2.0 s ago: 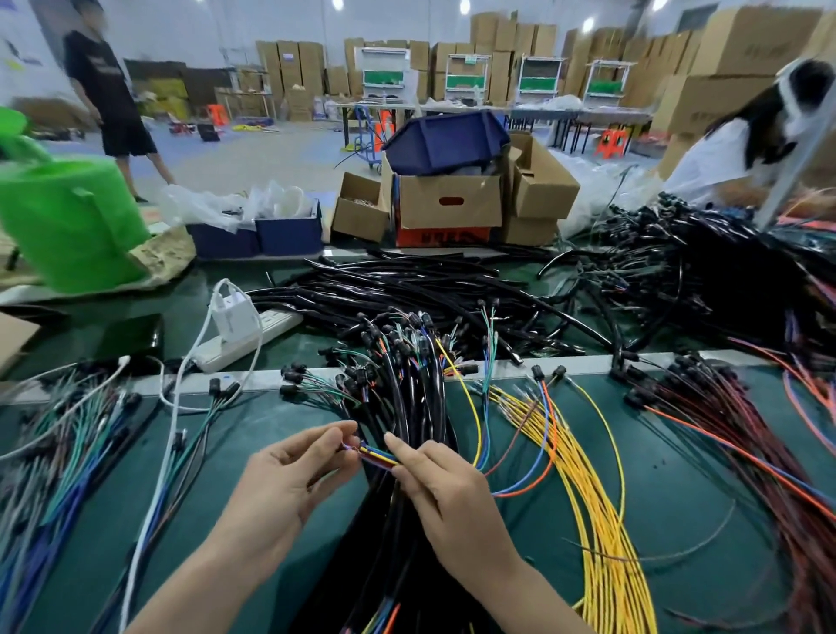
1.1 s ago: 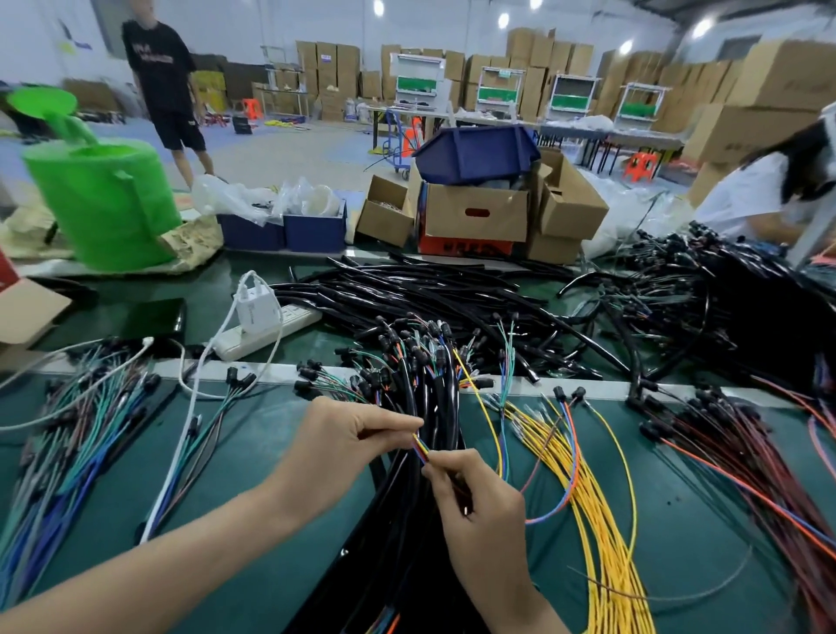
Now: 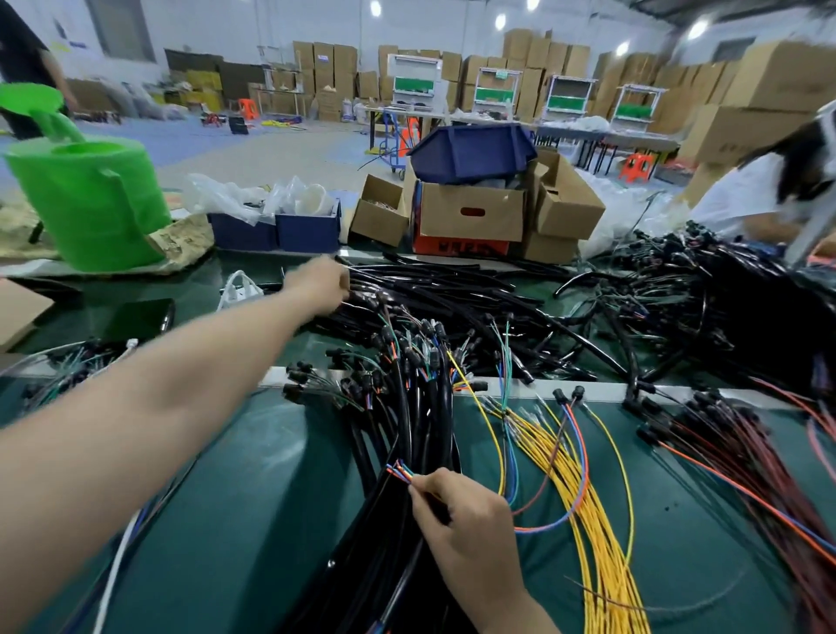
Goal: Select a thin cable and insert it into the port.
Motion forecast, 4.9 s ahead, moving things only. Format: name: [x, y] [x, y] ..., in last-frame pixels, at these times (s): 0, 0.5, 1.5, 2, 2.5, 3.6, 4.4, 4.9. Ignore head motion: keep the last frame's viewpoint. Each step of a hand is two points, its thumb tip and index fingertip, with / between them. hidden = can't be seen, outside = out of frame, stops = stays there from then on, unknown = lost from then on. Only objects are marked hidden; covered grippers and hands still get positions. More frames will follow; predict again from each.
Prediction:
multicolored wire bundle: [507, 505] [507, 500] [511, 485] [510, 483] [512, 483] [493, 464] [459, 383] [407, 384]
black sleeve tube: [379, 285] [232, 247] [206, 540] [222, 530] [224, 534] [224, 536] [146, 524] [166, 535]
left hand: [347, 292]/[345, 291] [353, 78]/[327, 71] [402, 477]/[418, 459] [394, 465]/[417, 465] [401, 477]/[416, 478] [397, 468]/[388, 478] [383, 390]/[358, 408] [341, 401]/[341, 432]
right hand: [410, 490]/[415, 495] [417, 479]/[415, 478] [427, 468]/[415, 455] [428, 479]/[409, 457] [416, 480]/[409, 479] [426, 482]/[461, 473] [383, 380]/[392, 350] [387, 390]/[432, 399]

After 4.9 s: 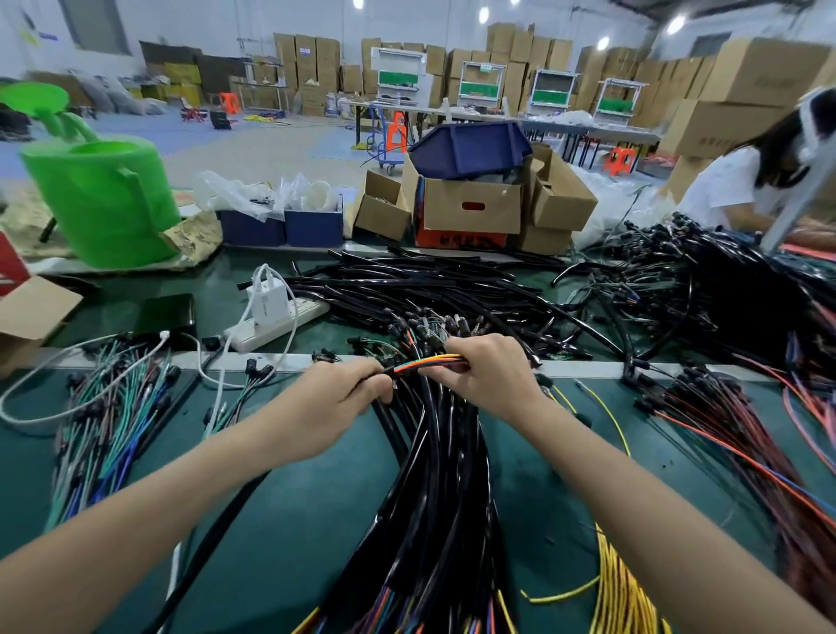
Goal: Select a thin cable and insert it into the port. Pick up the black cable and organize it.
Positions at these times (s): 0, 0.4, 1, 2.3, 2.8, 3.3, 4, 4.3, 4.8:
multicolored wire bundle: [438, 361] [451, 327] [480, 379] [457, 395] [471, 448] [451, 436] [435, 428] stops
black sleeve tube: [248, 489] [242, 471] [283, 485] [448, 398] [468, 447] [449, 437] [428, 451] stops
green, blue and brown wire set: [222, 421] [222, 421] [222, 421] [222, 421] [222, 421] [222, 421] [222, 421] [189, 448] [126, 464]
left hand: [387, 373]/[389, 400] [414, 335]/[391, 364] [461, 391]/[452, 402] [294, 486]/[321, 495] unknown
right hand: [419, 367]/[460, 373] [440, 331]/[454, 317] [434, 398]/[452, 352] [574, 389]/[581, 375] [518, 366]/[512, 350] [480, 338]/[462, 319] [414, 408]/[402, 398] stops

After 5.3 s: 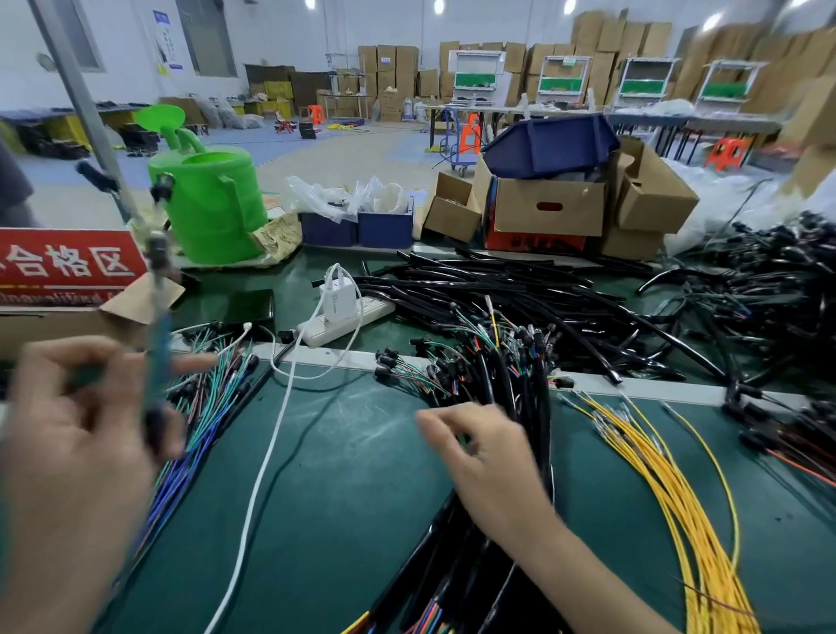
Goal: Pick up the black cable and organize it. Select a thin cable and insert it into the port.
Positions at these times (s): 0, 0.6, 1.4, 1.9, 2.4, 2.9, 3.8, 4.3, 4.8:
green, blue and brown wire set: [157, 359] [375, 485] [470, 420] [551, 410] [542, 407] [535, 416] [562, 412] [574, 405] [575, 409]
yellow wire: [729, 494] [729, 494] [736, 507] [740, 515] [718, 451] [716, 297] [568, 409] [578, 408] [575, 413]
left hand: [143, 362]/[166, 376] [355, 458]/[356, 465] [279, 528]/[301, 530] [520, 473]/[541, 487] [515, 487]/[530, 499] [519, 488]/[532, 505] [520, 500]/[532, 508] stops
right hand: [411, 421]/[409, 420] [388, 460]/[396, 447] [597, 307]/[605, 294] [657, 466]/[684, 475] [730, 427]/[731, 442] [757, 249]/[771, 244] [702, 402]/[689, 400] outside outside

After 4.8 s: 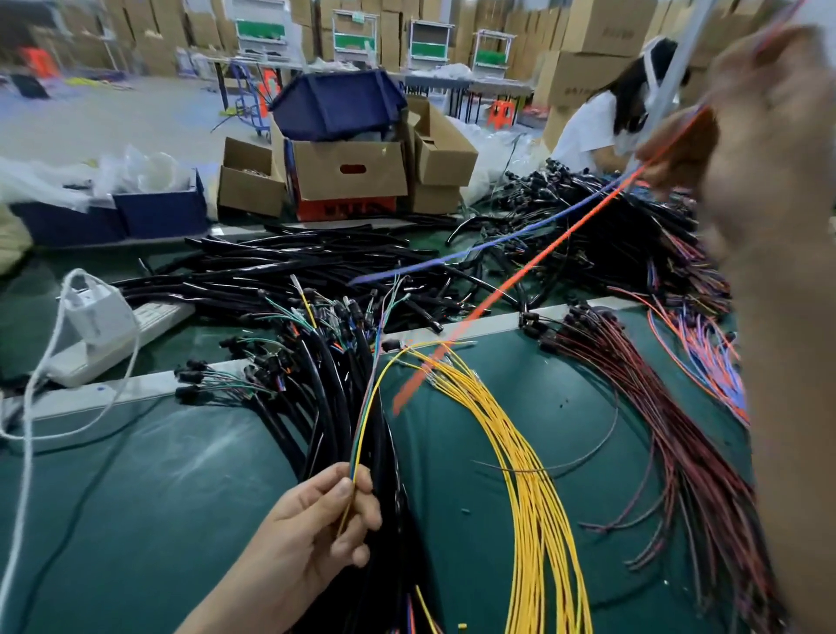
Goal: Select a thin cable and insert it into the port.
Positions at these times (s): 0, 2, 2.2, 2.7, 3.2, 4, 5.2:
green, blue and brown wire set: [371, 382] [371, 391] [366, 392] [354, 399] [368, 404] [406, 397] [429, 397]
yellow wire: [376, 384] [389, 391] [383, 396] [370, 405] [393, 420] [429, 413] [458, 404]
orange and blue wire pair: [601, 203] [391, 411] [374, 419] [344, 431] [384, 456] [421, 423] [446, 400]
dark red and black wire: hidden [445, 237] [442, 425] [359, 433] [397, 427] [454, 417] [476, 425]
left hand: [353, 484]/[371, 487] [361, 495]/[368, 503] [357, 493]/[367, 502] [359, 485]/[369, 487] [341, 520]/[360, 550] [299, 438]/[308, 440] [296, 286]/[299, 307]
right hand: [670, 94]/[655, 118] [570, 144]/[552, 163] [445, 303]/[439, 326] [440, 308]/[421, 321] [472, 292]/[450, 294] [324, 445]/[312, 417] [346, 457]/[336, 439]

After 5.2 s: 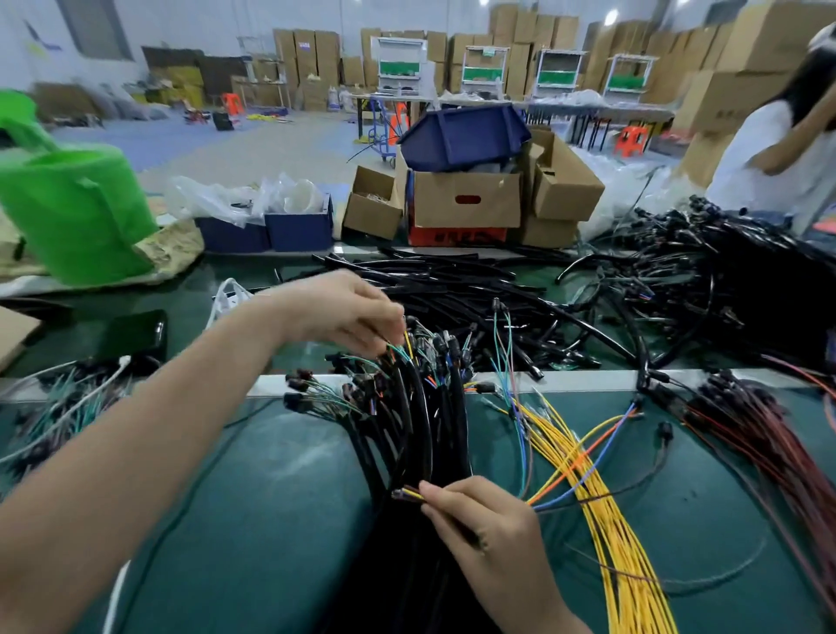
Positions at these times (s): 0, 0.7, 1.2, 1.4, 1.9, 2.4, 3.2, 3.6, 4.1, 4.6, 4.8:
green, blue and brown wire set: [522, 457] [525, 443] [524, 441] [514, 440] [508, 443] [514, 447] [516, 451] [512, 452] [512, 453] [508, 447] [507, 447]
yellow wire: [555, 473] [560, 456] [566, 463] [568, 464] [573, 472] [571, 468] [569, 479] [560, 486] [561, 487] [569, 488] [568, 487]
orange and blue wire pair: [555, 494] [561, 474] [568, 486] [579, 480] [586, 483] [577, 485] [573, 494] [564, 504] [565, 505] stops
dark red and black wire: [575, 505] [574, 488] [582, 508] [592, 516] [603, 521] [596, 518] [589, 523] [581, 528] [584, 529] [593, 534] [592, 533]
black sleeve tube: hidden [376, 286] [288, 342] [214, 578] [223, 610] [227, 607] [230, 606] [231, 633] [235, 628] stops
left hand: [401, 317]/[401, 336] [397, 279]/[397, 275] [433, 287]/[458, 298] [378, 489]/[415, 481] [389, 511]/[412, 527] [406, 504]/[423, 516] [407, 514]/[421, 494] [407, 506]/[421, 496] [404, 508]/[423, 494] [418, 514]/[437, 501] [416, 515]/[435, 501]
right hand: [426, 501]/[418, 480] [421, 503]/[419, 488] [440, 493]/[434, 476] [456, 485]/[456, 469] [460, 495]/[454, 462] [452, 506]/[433, 491] [447, 504]/[433, 490] [437, 504]/[434, 502] [428, 507]/[436, 510] [440, 500]/[434, 491] [444, 496]/[437, 492]

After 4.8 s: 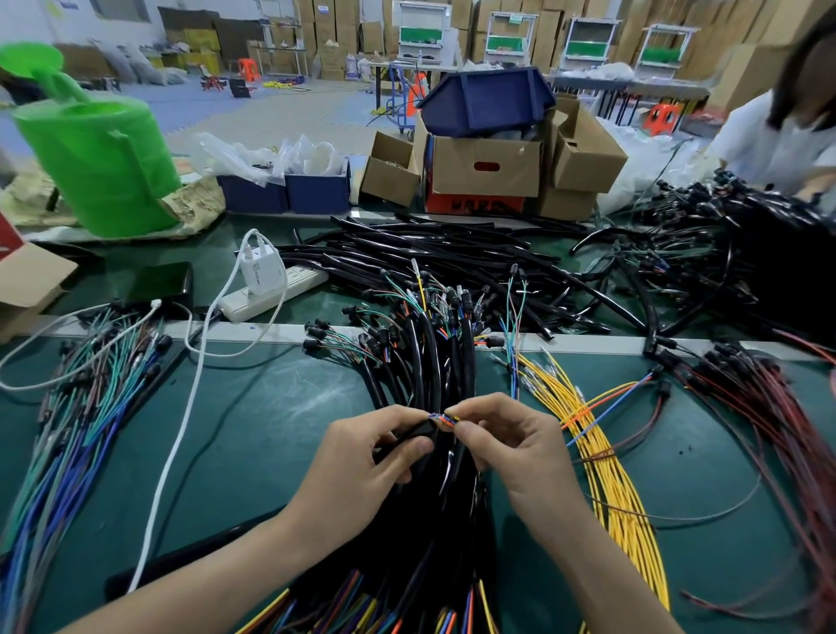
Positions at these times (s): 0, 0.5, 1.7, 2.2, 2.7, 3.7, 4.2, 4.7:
yellow wire: [568, 418] [564, 421] [573, 425] [569, 431] [573, 427] [586, 414] stops
orange and blue wire pair: [570, 431] [568, 434] [576, 438] [571, 442] [577, 440] [590, 426] stops
dark red and black wire: [588, 457] [585, 459] [593, 461] [591, 452] [594, 460] [606, 459] [607, 463] [616, 460]
black sleeve tube: [268, 520] [271, 533] [268, 516] [275, 521] [284, 525] [298, 475] stops
left hand: [426, 440]/[444, 426] [429, 435]/[446, 415] [434, 457]/[455, 423] [432, 453]/[450, 426] [442, 455]/[459, 432] [464, 425]/[466, 411] [451, 419]/[461, 415] [462, 429]/[475, 419]
right hand: [453, 425]/[446, 418] [451, 428]/[445, 421] [458, 440]/[453, 444] [452, 446]/[445, 442] [450, 441]/[450, 438] [466, 426]/[467, 427] [457, 442]/[465, 434] [470, 442]/[472, 439]

